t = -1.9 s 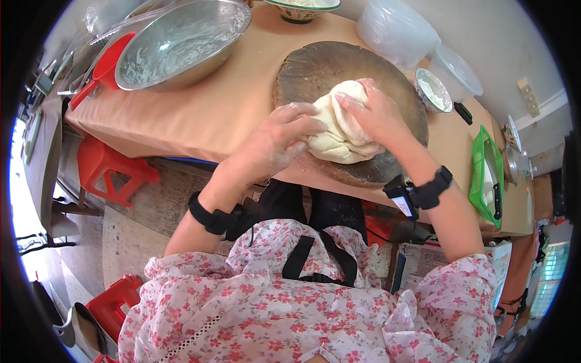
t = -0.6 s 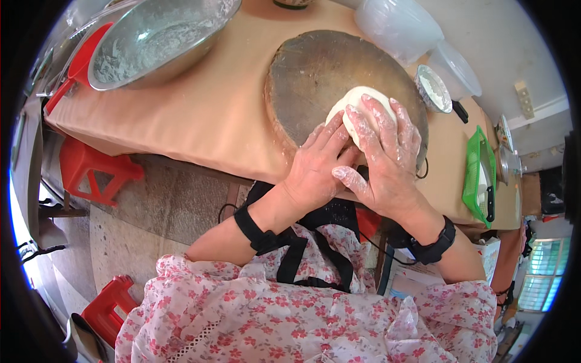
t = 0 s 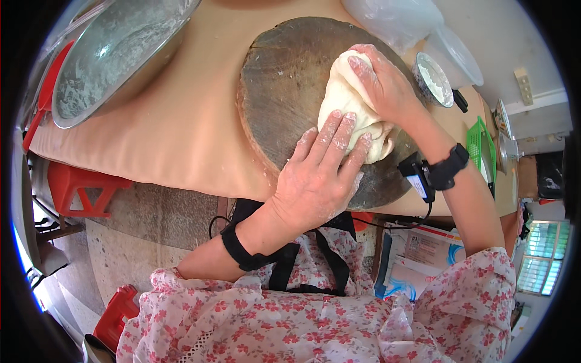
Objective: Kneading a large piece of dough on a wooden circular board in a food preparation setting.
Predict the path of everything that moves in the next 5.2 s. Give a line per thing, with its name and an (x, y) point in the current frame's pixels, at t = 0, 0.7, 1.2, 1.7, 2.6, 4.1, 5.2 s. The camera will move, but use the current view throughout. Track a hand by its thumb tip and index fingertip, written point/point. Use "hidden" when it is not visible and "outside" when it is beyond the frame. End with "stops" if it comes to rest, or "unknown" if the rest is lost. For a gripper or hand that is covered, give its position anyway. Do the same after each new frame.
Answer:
large piece of white dough: (354, 107) (355, 113) (355, 136) (352, 109) (361, 144) (357, 121) (335, 131)
left hand: (350, 174)/(365, 138) (343, 163)/(356, 136) (336, 177)/(344, 151) (338, 178)/(354, 142) (330, 183)/(337, 161) (338, 164)/(363, 127) (334, 181)/(342, 154)
right hand: (351, 65)/(353, 51) (360, 87)/(362, 79) (336, 151)/(356, 128) (354, 64)/(360, 62) (329, 188)/(334, 146) (394, 104)/(389, 71) (343, 106)/(352, 84)

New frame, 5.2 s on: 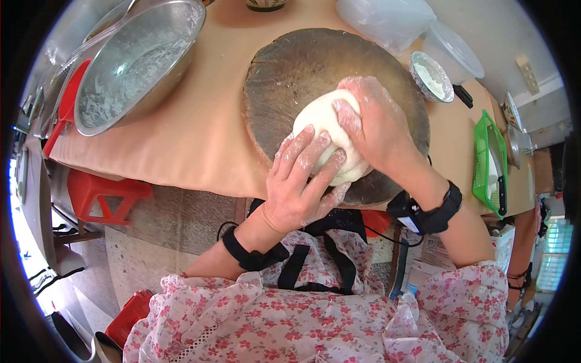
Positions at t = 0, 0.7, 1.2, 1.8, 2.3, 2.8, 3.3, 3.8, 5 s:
large piece of white dough: (331, 134) (342, 127) (323, 135) (348, 123) (346, 130) (326, 128) (337, 120) (349, 137) (325, 92)
left hand: (335, 182)/(338, 155) (340, 175)/(323, 123) (347, 171)/(318, 107) (352, 147)/(312, 89) (347, 156)/(305, 92) (331, 164)/(300, 106) (342, 134)/(288, 75) (354, 133)/(353, 101) (338, 47)/(320, 48)
right hand: (336, 110)/(344, 89) (358, 62)/(343, 76) (312, 131)/(328, 114) (325, 65)/(335, 71) (323, 84)/(324, 83) (301, 145)/(312, 103) (327, 72)/(320, 65) (351, 151)/(360, 114) (338, 57)/(329, 54)

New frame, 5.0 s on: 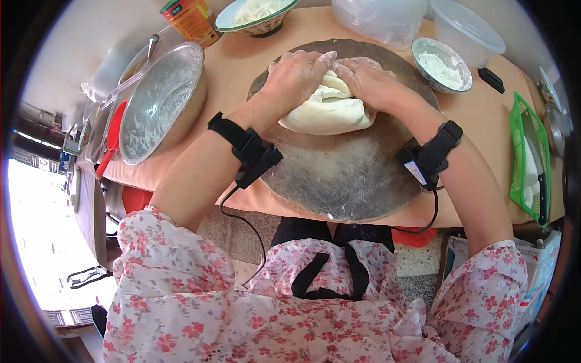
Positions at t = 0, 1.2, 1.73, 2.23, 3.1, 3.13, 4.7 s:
large piece of white dough: (329, 104) (335, 78) (339, 86) (337, 130) (333, 160) (333, 155) (333, 161)
left hand: (327, 59)/(317, 62) (341, 57)/(334, 44) (337, 57)/(329, 46) (338, 98)/(330, 86) (346, 155)/(342, 115) (346, 150)/(342, 111) (329, 176)/(326, 127)
right hand: (329, 69)/(329, 65) (347, 69)/(352, 43) (344, 51)/(349, 61) (347, 74)/(350, 82) (332, 154)/(334, 122) (332, 150)/(334, 118) (352, 146)/(357, 119)

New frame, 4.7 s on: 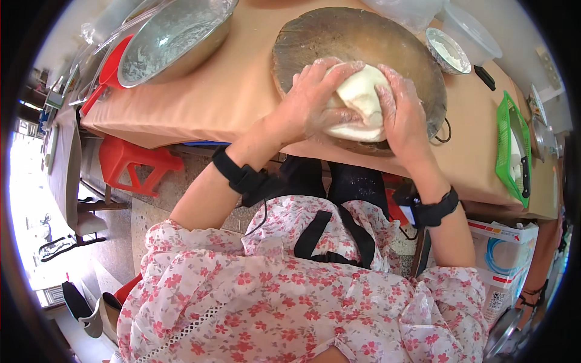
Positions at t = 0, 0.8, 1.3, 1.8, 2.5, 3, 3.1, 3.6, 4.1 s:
large piece of white dough: (358, 103) (374, 85) (359, 78) (363, 82) (376, 77) (370, 76) (369, 76) (357, 78) (358, 77)
left hand: (352, 116)/(358, 68) (368, 125)/(367, 77) (364, 139)/(370, 114) (372, 142)/(381, 109) (370, 133)/(379, 97) (369, 131)/(378, 96) (369, 129)/(379, 96) (368, 130)/(372, 107) (371, 137)/(375, 109)
right hand: (377, 90)/(383, 70) (384, 39)/(382, 49) (356, 91)/(362, 63) (363, 63)/(366, 47) (359, 29)/(365, 32) (368, 30)/(372, 40) (372, 40)/(371, 41) (352, 74)/(363, 64) (359, 66)/(366, 59)

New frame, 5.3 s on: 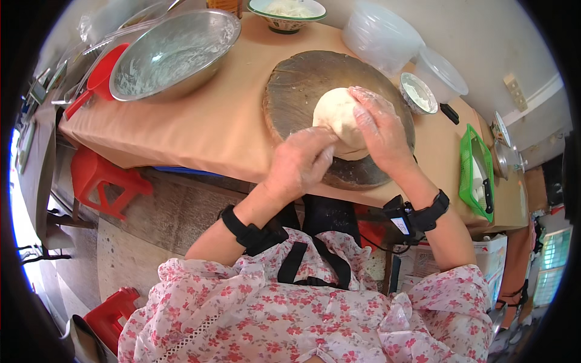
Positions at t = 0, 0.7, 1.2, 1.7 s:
large piece of white dough: (343, 122) (358, 127) (342, 122) (332, 103)
left hand: (326, 153)/(331, 139) (370, 148)/(367, 102) (349, 120)/(348, 90) (346, 79)/(334, 70)
right hand: (358, 109)/(356, 90) (364, 154)/(366, 120) (361, 131)/(358, 106) (354, 99)/(351, 89)

